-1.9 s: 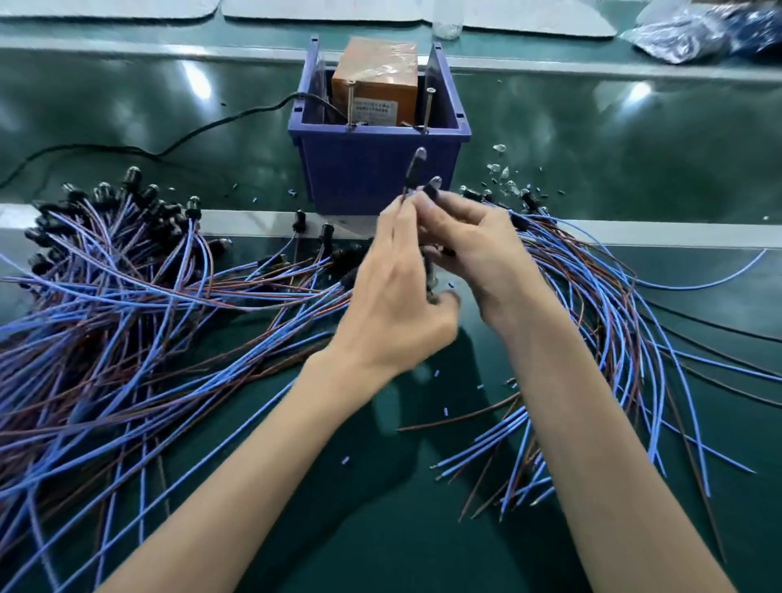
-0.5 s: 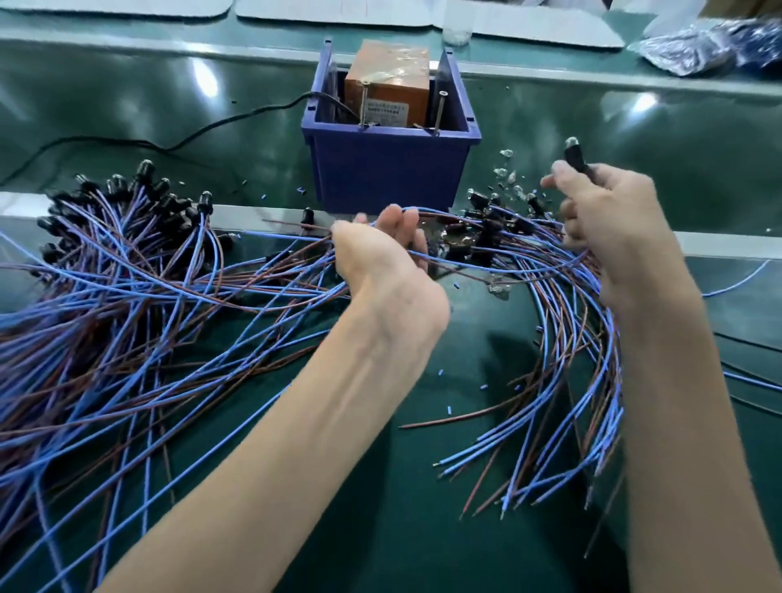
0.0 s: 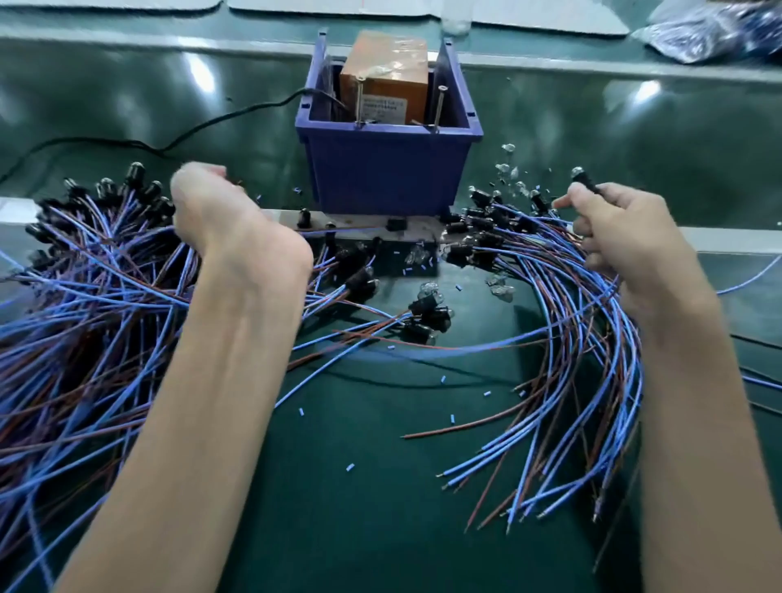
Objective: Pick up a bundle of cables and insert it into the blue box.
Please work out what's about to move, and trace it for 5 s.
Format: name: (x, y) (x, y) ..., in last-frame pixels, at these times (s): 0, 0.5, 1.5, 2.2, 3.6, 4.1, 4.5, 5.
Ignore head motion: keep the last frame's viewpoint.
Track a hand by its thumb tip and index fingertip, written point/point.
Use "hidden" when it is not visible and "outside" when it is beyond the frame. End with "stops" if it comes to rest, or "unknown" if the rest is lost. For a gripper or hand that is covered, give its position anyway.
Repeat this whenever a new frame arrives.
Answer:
black bulb socket with blue and brown wires: (584, 182) (605, 141) (520, 173) (512, 145) (549, 134) (522, 124) (512, 113) (515, 106)
right hand: (569, 181)/(555, 206) (587, 150)/(572, 164) (489, 188)/(493, 203) (471, 164)/(458, 182) (507, 149)/(496, 148) (468, 145)/(465, 132) (465, 142)/(454, 124) (468, 136)/(455, 118)

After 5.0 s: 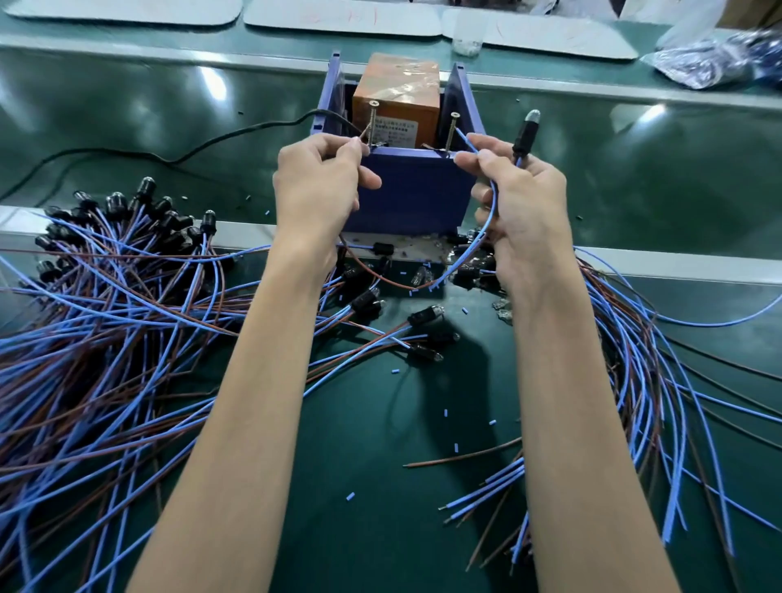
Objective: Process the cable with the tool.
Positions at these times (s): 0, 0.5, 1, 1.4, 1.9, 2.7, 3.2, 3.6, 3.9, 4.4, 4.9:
black bulb socket with blue and brown wires: (527, 134) (529, 132) (531, 131) (531, 133) (531, 135) (624, 123) (549, 236) (535, 234) (543, 232) hidden hidden
black bulb socket with blue and brown wires: (424, 317) (424, 317) (424, 317) (424, 317) (424, 317) (424, 317) (424, 317) (433, 306) (440, 297) (453, 282) (511, 185)
left hand: (352, 139)/(370, 150) (358, 146)/(378, 152) (359, 150)/(376, 156) (364, 153)/(376, 159) (365, 154)/(376, 160) (384, 230)/(392, 205) (423, 322)/(416, 306) (578, 450)/(594, 443) (440, 340)/(435, 308) (441, 299)/(431, 296) (503, 216)/(468, 194)
right hand: (478, 161)/(467, 144) (479, 161)/(464, 144) (480, 163)/(467, 144) (479, 162)/(468, 144) (479, 163)/(467, 147) (583, 116)/(574, 155) (561, 264)/(535, 257) (531, 236)/(527, 242) (537, 261)/(527, 257) (434, 222)/(446, 240) (494, 163)/(478, 199)

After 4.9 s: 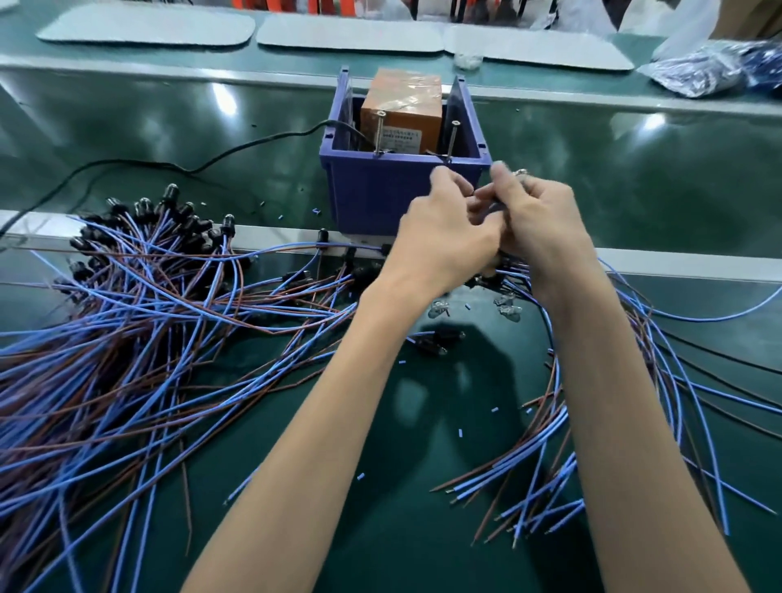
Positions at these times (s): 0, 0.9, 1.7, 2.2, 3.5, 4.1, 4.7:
black bulb socket with blue and brown wires: (508, 186) (573, 172) (587, 174) (508, 215) (560, 176) (544, 183) (545, 182)
left hand: (501, 214)/(468, 195) (347, 193)/(287, 188) (472, 182)/(493, 206) (450, 173)/(476, 165) (342, 141)/(348, 141) (346, 161)/(365, 167) (361, 159)/(374, 168)
right hand: (492, 165)/(477, 199) (543, 175)/(529, 187) (520, 165)/(504, 188) (456, 226)/(446, 233) (518, 179)/(505, 172) (498, 186)/(481, 167) (496, 190)/(477, 173)

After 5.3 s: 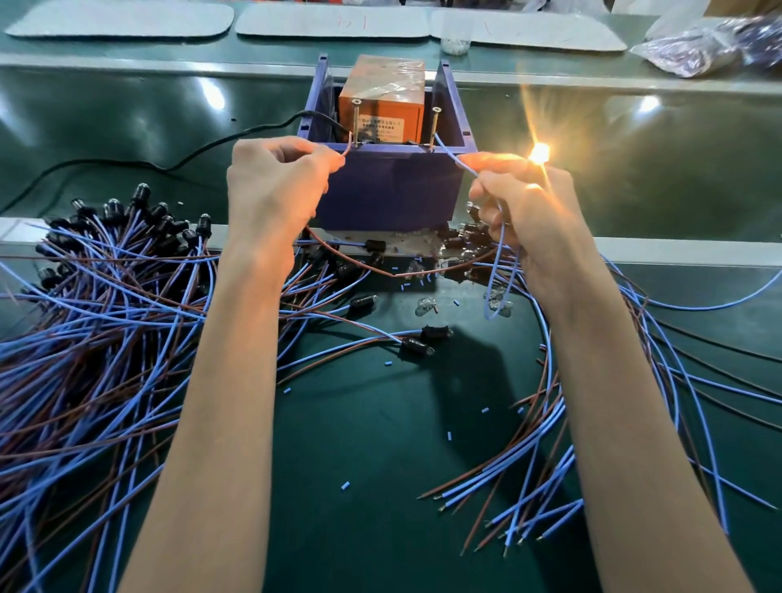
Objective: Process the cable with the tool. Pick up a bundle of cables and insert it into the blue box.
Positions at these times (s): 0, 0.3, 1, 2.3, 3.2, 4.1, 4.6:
black bulb socket with blue and brown wires: (536, 171) (536, 172) (543, 163) (527, 235) hidden hidden hidden
black bulb socket with blue and brown wires: (415, 348) (415, 348) (415, 348) (415, 348) (413, 362) (491, 150) (480, 257)
left hand: (340, 153)/(349, 158) (343, 154)/(353, 161) (433, 123)/(438, 130) (404, 308)/(413, 298) (386, 354)/(381, 333) (460, 209)/(455, 176) (413, 261)/(443, 250)
right hand: (481, 180)/(457, 165) (480, 182)/(459, 165) (483, 180)/(458, 177) (516, 250)/(517, 222) (502, 237)/(498, 217) (472, 181)/(461, 191) (452, 258)/(453, 256)

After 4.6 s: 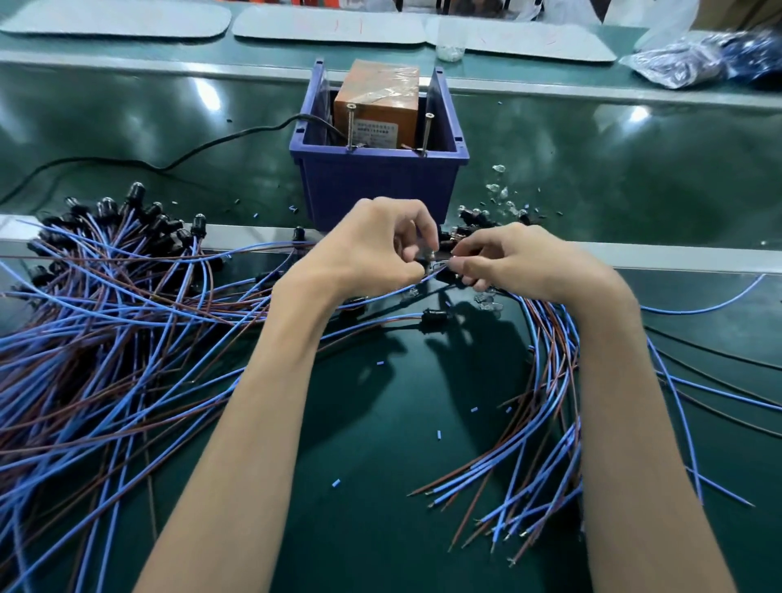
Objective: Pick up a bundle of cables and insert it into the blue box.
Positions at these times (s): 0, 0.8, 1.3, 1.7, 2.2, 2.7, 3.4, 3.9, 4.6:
black bulb socket with blue and brown wires: (470, 260) (602, 97) (679, 93) (589, 117) (543, 135) (542, 141) (517, 151) (477, 154) (481, 149)
left hand: (405, 264)/(434, 253) (512, 179)/(508, 203) (339, 180)/(359, 157) (459, 176)/(484, 201) (488, 182)/(493, 219) (402, 140)/(427, 170) (291, 152)/(304, 137) (317, 154)/(330, 150) (316, 159)/(335, 155)
right hand: (443, 261)/(445, 259) (516, 148)/(561, 130) (618, 115)/(579, 133) (538, 135)/(513, 163) (486, 174)/(493, 181) (490, 174)/(491, 165) (479, 182)/(464, 171) (443, 180)/(437, 160) (453, 179)/(436, 158)

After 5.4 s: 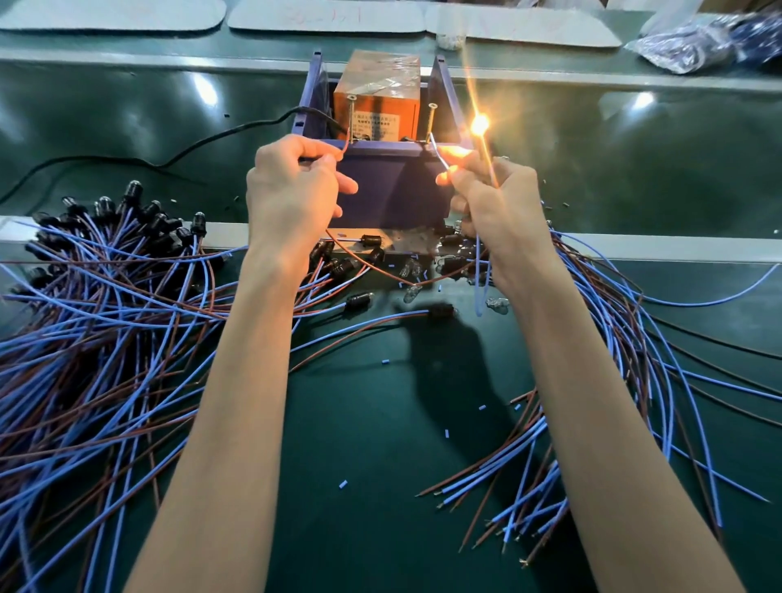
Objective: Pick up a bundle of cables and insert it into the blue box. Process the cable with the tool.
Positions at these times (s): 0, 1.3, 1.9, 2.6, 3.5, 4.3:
black bulb socket with blue and brown wires: (483, 143) (526, 201) (526, 223) hidden hidden hidden
black bulb socket with blue and brown wires: (440, 312) hidden hidden (487, 207) (565, 99) (596, 106)
left hand: (319, 150)/(338, 148) (493, 345)/(450, 352) (532, 392)/(519, 393) (444, 226)/(434, 230) (464, 163)/(480, 186) (410, 207)/(418, 181)
right hand: (453, 175)/(439, 168) (519, 254)/(519, 237) (523, 256)/(511, 239) (439, 198)/(443, 199) (525, 93)/(507, 127) (562, 115)/(550, 142)

